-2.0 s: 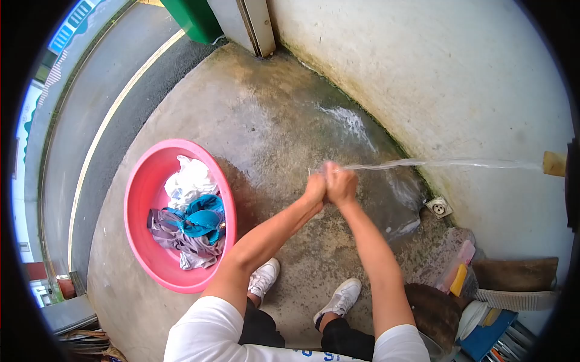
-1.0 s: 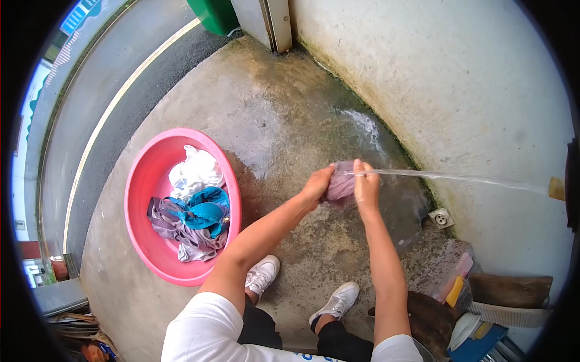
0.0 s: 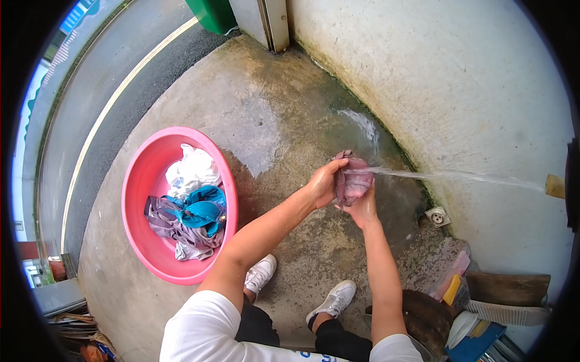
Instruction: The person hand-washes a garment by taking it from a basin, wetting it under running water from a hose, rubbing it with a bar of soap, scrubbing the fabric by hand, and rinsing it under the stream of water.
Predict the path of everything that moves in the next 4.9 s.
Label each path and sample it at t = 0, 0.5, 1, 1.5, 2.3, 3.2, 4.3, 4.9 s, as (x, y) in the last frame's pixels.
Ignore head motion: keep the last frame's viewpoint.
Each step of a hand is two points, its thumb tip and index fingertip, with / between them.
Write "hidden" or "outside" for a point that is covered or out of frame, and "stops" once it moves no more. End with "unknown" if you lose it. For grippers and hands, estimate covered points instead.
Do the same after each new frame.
small mauve garment: (353, 179) (345, 169) (352, 185) (341, 175) (343, 180) (333, 178) (353, 185) (341, 175)
left hand: (346, 160)/(360, 163) (324, 153)/(340, 161) (353, 168)/(360, 173) (341, 170)/(346, 173) (343, 165)/(348, 171) (333, 155)/(349, 165) (348, 165)/(351, 173) (318, 153)/(331, 164)
right hand: (376, 176)/(354, 171) (347, 171)/(355, 166) (361, 169)/(356, 179) (327, 181)/(333, 184) (357, 158)/(354, 164) (330, 174)/(334, 171) (372, 165)/(362, 164) (350, 170)/(359, 151)

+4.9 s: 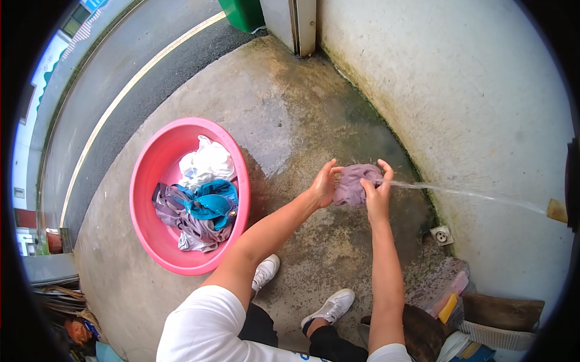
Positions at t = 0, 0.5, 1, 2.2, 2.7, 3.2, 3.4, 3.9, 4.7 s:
small mauve garment: (355, 184) (357, 193) (356, 199) (374, 192) (363, 202) (362, 202) (356, 198) (354, 185) (356, 201)
left hand: (336, 160)/(346, 173) (359, 174)/(363, 179) (364, 180)/(367, 187) (363, 185)/(361, 187) (370, 170)/(372, 186) (375, 164)/(373, 185) (359, 157)/(362, 174) (349, 158)/(366, 171) (358, 180)/(363, 192)
right hand: (365, 180)/(376, 162) (364, 173)/(365, 181) (366, 175)/(368, 181) (390, 185)/(387, 187) (374, 170)/(371, 181) (370, 189)/(370, 186) (372, 183)/(374, 185) (364, 180)/(360, 175) (367, 175)/(364, 187)

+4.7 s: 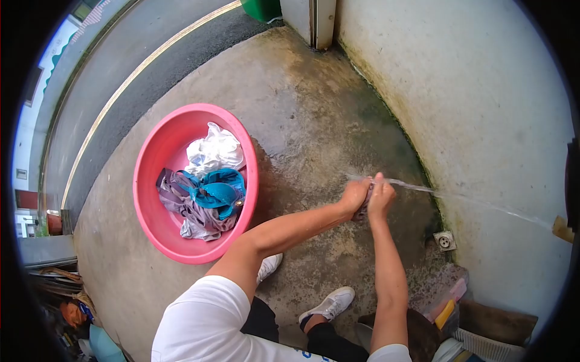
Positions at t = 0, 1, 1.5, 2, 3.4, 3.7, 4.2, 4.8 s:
small mauve garment: (366, 199) (393, 187) (372, 194) (372, 184) (395, 199) (426, 205) (456, 215) (454, 207)
left hand: (370, 178)/(373, 191) (367, 190)/(369, 185) (385, 169)/(377, 173) (390, 173)/(391, 173) (427, 162)/(421, 180) (459, 163)/(455, 179) (495, 178)/(486, 183) (468, 163)/(471, 175)
right hand: (379, 174)/(374, 186) (426, 185)/(430, 176) (387, 180)/(372, 173) (365, 192)/(361, 181) unknown

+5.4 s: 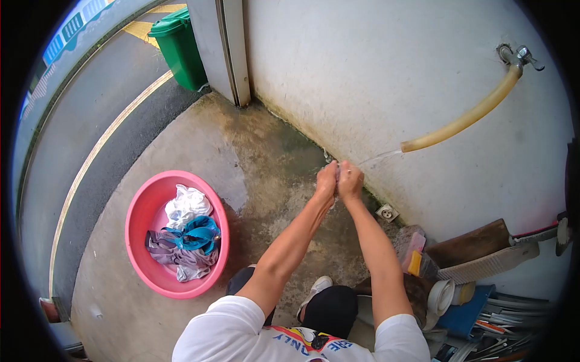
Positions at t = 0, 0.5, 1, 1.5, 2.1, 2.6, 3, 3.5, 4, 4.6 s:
small mauve garment: (338, 177) (337, 178) (343, 174) (327, 185) (360, 182) (367, 188) (362, 185) (365, 188) (351, 208) (334, 210)
metal tap handle: (534, 62) (534, 62) (534, 62) (534, 62) (534, 62) (534, 62) (534, 62) (527, 52) stops
left hand: (333, 161)/(339, 169) (333, 156)/(332, 168) (337, 186)/(336, 183) (325, 170)/(330, 176) (341, 190)/(335, 188) (348, 188)/(349, 184) (369, 165)/(369, 168) (377, 168)/(371, 167) (358, 198)/(356, 198) (352, 197)/(356, 196)
right hand: (339, 164)/(340, 171) (351, 166)/(349, 170) (355, 157)/(354, 161) (318, 187)/(322, 189) (381, 151)/(380, 165) (388, 185)/(386, 188) (527, 123)/(527, 104) (513, 59)/(533, 57) (366, 203)/(336, 203) (325, 216)/(322, 212)

